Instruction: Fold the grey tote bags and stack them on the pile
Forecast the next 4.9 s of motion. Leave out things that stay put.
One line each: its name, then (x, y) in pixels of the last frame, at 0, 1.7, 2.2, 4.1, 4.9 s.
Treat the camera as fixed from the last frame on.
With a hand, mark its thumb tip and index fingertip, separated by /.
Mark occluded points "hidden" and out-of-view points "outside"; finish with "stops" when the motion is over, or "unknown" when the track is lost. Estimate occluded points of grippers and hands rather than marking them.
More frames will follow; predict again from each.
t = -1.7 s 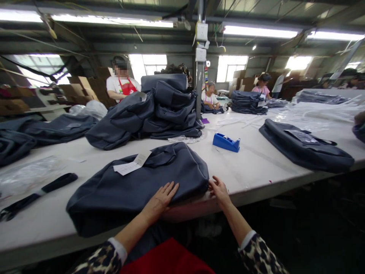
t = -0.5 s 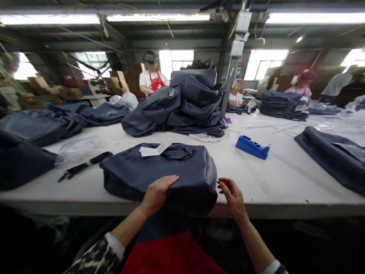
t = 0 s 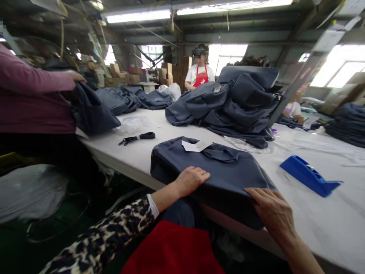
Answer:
grey tote bag with paper tags: (212, 177) (231, 163) (219, 175) (211, 165) (214, 169)
left hand: (204, 178)/(208, 178) (169, 136)/(168, 135) (169, 161)/(170, 162) (191, 183)/(192, 184) (176, 179)/(176, 177)
right hand: (253, 195)/(243, 189) (288, 176)/(287, 174) (275, 199)/(266, 188) (212, 191)/(207, 177) (214, 193)/(211, 182)

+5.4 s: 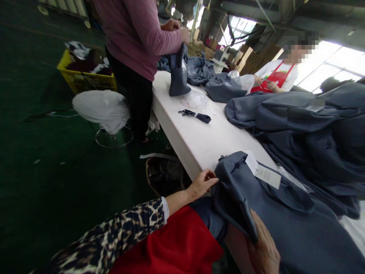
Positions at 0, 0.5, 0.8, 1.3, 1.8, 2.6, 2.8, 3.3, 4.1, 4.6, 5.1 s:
grey tote bag with paper tags: (279, 219) (288, 222) (286, 219) (288, 220) (288, 219) (285, 218) (285, 216) (285, 215) (282, 215) (283, 215) (280, 214)
left hand: (218, 180)/(215, 180) (223, 188)/(223, 189) (219, 181)/(221, 186) (230, 192)/(231, 186) (225, 179)/(224, 176) (226, 175)/(224, 171) (224, 174)/(224, 170) (219, 173)/(215, 168) (219, 171)/(219, 165) (218, 165)/(217, 165) (220, 175)/(220, 168)
right hand: (250, 231)/(251, 211) (244, 198)/(242, 190) (250, 194)/(249, 196) (249, 195)/(247, 197) (244, 196)/(241, 196) (234, 190)/(231, 186) (237, 187)/(235, 186) (239, 190)/(236, 188) (236, 186)/(233, 187) (235, 186)/(232, 185) (232, 186)/(231, 183)

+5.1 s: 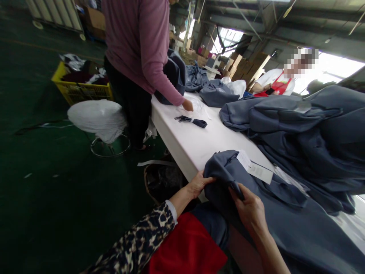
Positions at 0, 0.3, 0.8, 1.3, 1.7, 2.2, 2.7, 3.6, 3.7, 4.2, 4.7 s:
grey tote bag with paper tags: (279, 215) (279, 218) (273, 210) (272, 210) (268, 212) (268, 213) (268, 210) (251, 195) (250, 195) (258, 198) (254, 195)
left hand: (219, 179)/(218, 172) (222, 181)/(219, 172) (225, 183)/(222, 173) (213, 165)/(214, 168) (211, 155)/(209, 162) (212, 162)/(208, 158) (215, 157)/(211, 147) (244, 203)/(254, 198) (243, 202)/(252, 198) (276, 266)/(299, 264) (267, 252)/(297, 261)
right hand: (231, 189)/(230, 186) (221, 168)/(230, 175) (217, 164)/(220, 173) (221, 170)/(218, 169) (214, 176)/(214, 164) (228, 200)/(229, 186) (244, 226)/(247, 210) outside/(313, 264) outside/(309, 263) outside/(308, 262) unknown

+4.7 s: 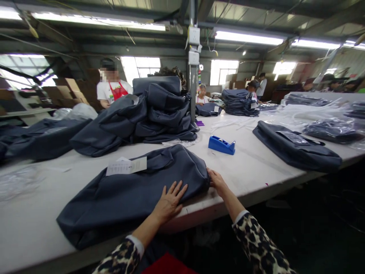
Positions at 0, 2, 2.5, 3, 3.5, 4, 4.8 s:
grey tote bag with paper tags: (140, 190) (140, 191) (150, 185) (154, 174) (134, 113) (164, 182) (163, 188)
left hand: (179, 204)/(187, 186) (175, 202)/(182, 189) (177, 200)/(180, 189) (169, 180)/(174, 177) (92, 101)/(97, 97) (119, 214)/(124, 210) (131, 195)/(127, 181)

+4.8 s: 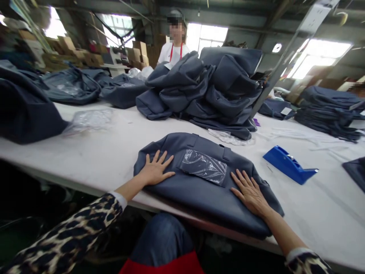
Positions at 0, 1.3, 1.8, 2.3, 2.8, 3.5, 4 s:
grey tote bag with paper tags: (204, 181) (197, 181) (198, 181) (208, 185) (209, 186) (207, 187) (203, 187)
left hand: (174, 172)/(173, 156) (199, 164)/(199, 157) (201, 160)/(200, 158) (203, 156)/(198, 155) (203, 152)/(199, 152) (201, 160)/(197, 155) (199, 152)/(195, 143)
right hand: (231, 187)/(231, 172) (197, 139)/(198, 139) (200, 153)/(208, 161) (192, 194)/(193, 180) (200, 175)/(199, 175) (211, 157)/(210, 154) (218, 156)/(224, 155)

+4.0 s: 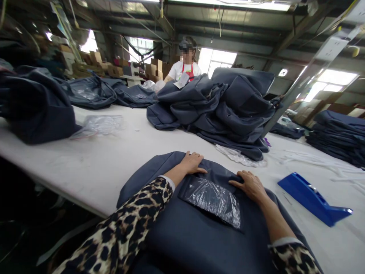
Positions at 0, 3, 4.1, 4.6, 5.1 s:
grey tote bag with paper tags: (211, 217) outside (161, 255) (173, 271) outside
left hand: (208, 172)/(204, 160) (130, 247)/(136, 233) (168, 241)/(181, 230) (211, 239)/(206, 234) (218, 264)/(218, 253)

